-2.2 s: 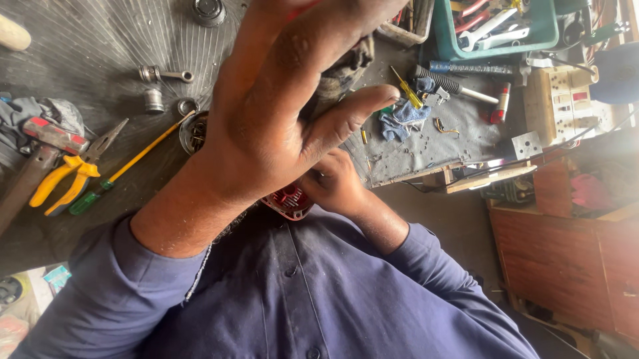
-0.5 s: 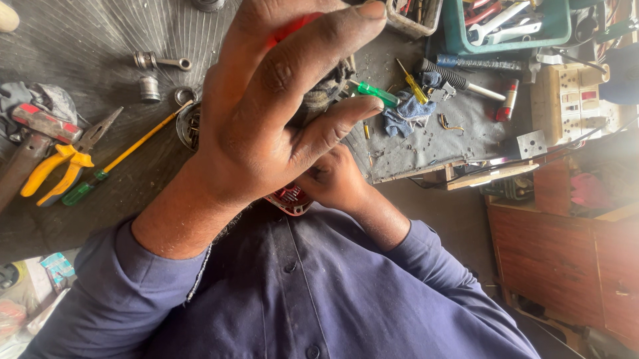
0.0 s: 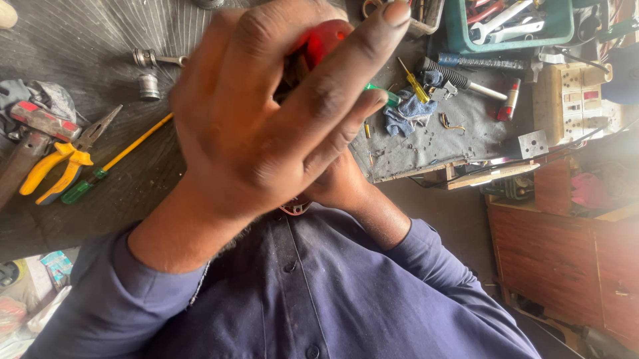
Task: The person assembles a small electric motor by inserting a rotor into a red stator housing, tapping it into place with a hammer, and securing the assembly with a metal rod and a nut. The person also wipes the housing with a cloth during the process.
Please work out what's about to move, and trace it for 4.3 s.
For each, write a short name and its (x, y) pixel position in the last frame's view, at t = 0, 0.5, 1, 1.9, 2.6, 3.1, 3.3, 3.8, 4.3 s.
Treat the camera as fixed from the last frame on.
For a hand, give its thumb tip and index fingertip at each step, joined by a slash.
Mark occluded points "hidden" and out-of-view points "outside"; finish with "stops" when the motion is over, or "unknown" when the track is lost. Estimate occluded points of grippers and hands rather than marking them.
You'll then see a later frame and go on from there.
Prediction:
red screwdriver with cloth-wrapped handle: (312, 58) (295, 83) (301, 166) (319, 130) (286, 149) hidden hidden hidden hidden
red motor housing: (296, 206) (301, 143) hidden hidden hidden hidden (276, 193) (278, 195) hidden
left hand: (336, 116)/(363, 44) (364, 117)/(326, 50) (343, 149)/(342, 113) (347, 130)/(353, 109) (303, 178)/(312, 183) (309, 129)/(321, 149) (337, 130)/(341, 153) (309, 162)/(326, 181) (328, 99)/(334, 129)
right hand: (281, 166)/(283, 122) (284, 179)/(279, 145) (257, 172)/(250, 148) (274, 150)/(267, 134) (262, 182)/(254, 154) (256, 176)/(247, 139) (261, 172)/(251, 133) (260, 186)/(246, 136) (263, 185)/(267, 140)

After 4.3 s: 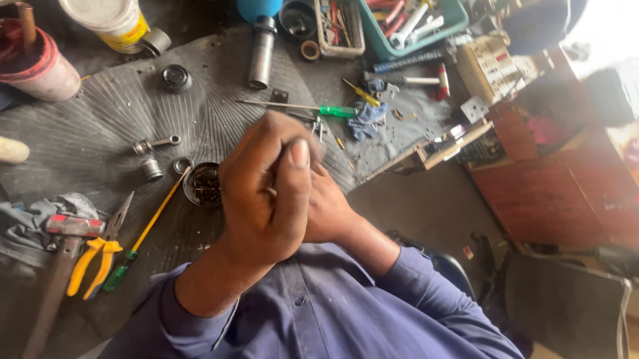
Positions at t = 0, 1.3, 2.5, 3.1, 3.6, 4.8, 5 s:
left hand: (312, 130)/(319, 146) (253, 112)/(239, 67) (310, 186)/(314, 194) (304, 203)/(302, 212) (292, 190)/(285, 209) (305, 161)/(306, 170) (326, 170)/(322, 179)
right hand: (272, 214)/(265, 177) (268, 204)/(277, 197) (267, 223)/(266, 189) (272, 213)/(271, 196) (276, 211)/(268, 195) (275, 220)/(269, 199) (272, 220)/(264, 193)

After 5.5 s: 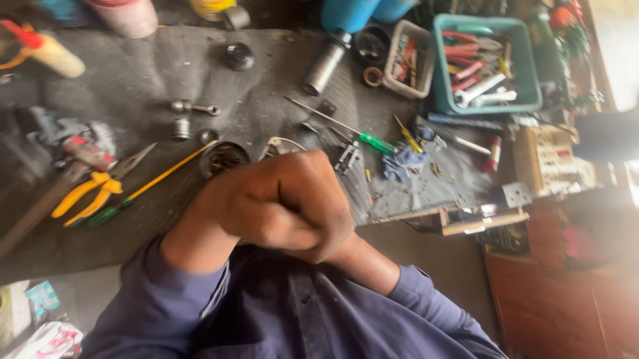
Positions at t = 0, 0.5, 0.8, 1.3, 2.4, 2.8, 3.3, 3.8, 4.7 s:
red screwdriver with cloth-wrapped handle: hidden hidden hidden (229, 245) (129, 154) stops
red motor housing: hidden (282, 226) (293, 209) (310, 181) (295, 224) (293, 223) (297, 215) (302, 202) (300, 224)
metal screw: hidden hidden hidden hidden hidden hidden (260, 220) (314, 225) hidden
left hand: (315, 224)/(313, 230) (326, 188)/(327, 206) (329, 209)/(321, 221) (280, 189)/(286, 150) (225, 166)/(220, 172) (229, 159)/(226, 160) (261, 222)/(264, 195) (302, 231)/(296, 196) (297, 259)/(270, 204)
right hand: (270, 237)/(274, 203) (269, 238)/(270, 202) (265, 241)/(267, 203) (270, 231)/(271, 187) (278, 259)/(319, 193) (276, 256)/(315, 193) (288, 250)/(306, 193) (310, 239)/(312, 218) (311, 237)/(299, 229)

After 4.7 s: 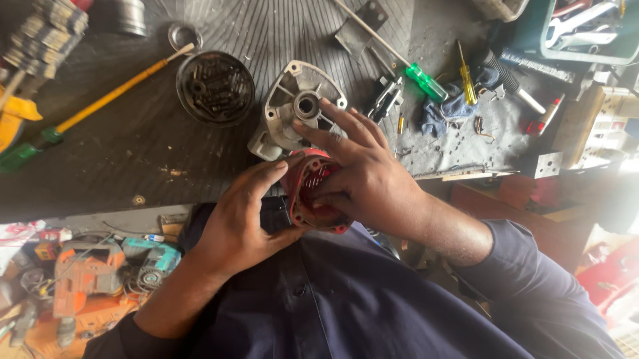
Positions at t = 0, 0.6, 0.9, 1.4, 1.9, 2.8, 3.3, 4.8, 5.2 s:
red screwdriver with cloth-wrapped handle: (35, 52) (35, 52) (35, 52) (35, 52) (56, 17) (251, 322) (242, 310) (233, 322) (225, 320)
red motor housing: (316, 191) (315, 196) (315, 193) (313, 192) (303, 189) stops
left hand: (305, 230)/(280, 167) (301, 232)/(279, 169) (305, 226)/(279, 163) (302, 225)/(285, 150) (93, 56)/outside outside/(289, 288) outside/(277, 274) outside/(266, 266) outside/(256, 280)
right hand: (327, 208)/(314, 199) (324, 210)/(313, 203) (330, 202)/(323, 197) (322, 212)/(317, 204) (318, 206)/(310, 196) (320, 199)/(310, 192) (319, 198)/(306, 192) (315, 205)/(307, 200) (318, 206)/(309, 201)

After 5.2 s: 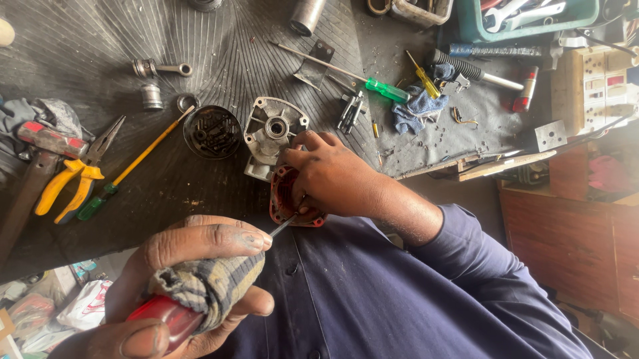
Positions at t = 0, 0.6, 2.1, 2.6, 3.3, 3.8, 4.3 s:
red screwdriver with cloth-wrapped handle: (213, 283) (231, 322) outside outside (248, 350) outside outside
red motor housing: (292, 195) (291, 196) hidden hidden (295, 192) (284, 178) hidden
left hand: (145, 320)/(231, 249) (258, 341)/(265, 273) (311, 318)/(340, 314) outside/(297, 357) outside/(247, 333) outside/(331, 323) outside/(370, 307)
right hand: (308, 210)/(300, 207) (309, 204)/(299, 206) (292, 212)/(293, 172) (281, 215)/(296, 165) (281, 209)/(302, 159) (293, 200)/(297, 160) (341, 276)/(331, 263)

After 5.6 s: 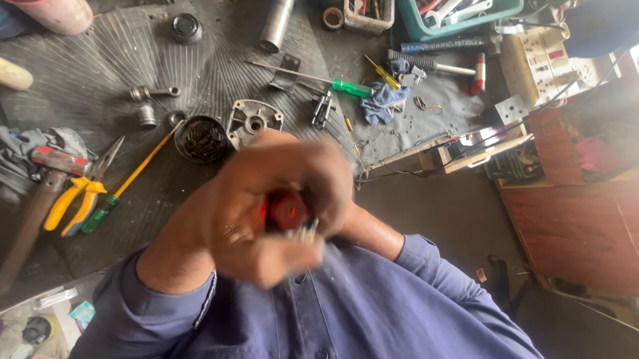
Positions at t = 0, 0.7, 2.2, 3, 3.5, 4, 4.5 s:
red screwdriver with cloth-wrapped handle: (290, 212) hidden (290, 170) (276, 171) (306, 201) hidden hidden
red motor housing: hidden hidden (285, 155) (292, 172) (298, 169) hidden hidden
left hand: (303, 220)/(302, 220) (323, 198)/(319, 208) (279, 171)/(283, 170) (275, 173)/(277, 173) (312, 175)/(317, 185) (328, 202)/(322, 215) (337, 174)/(336, 188)
right hand: (310, 199)/(280, 177) (272, 202)/(267, 151) (271, 189)/(269, 121) (272, 196)/(281, 137) (277, 201)/(284, 139) (290, 191)/(286, 160) (285, 160)/(280, 162)

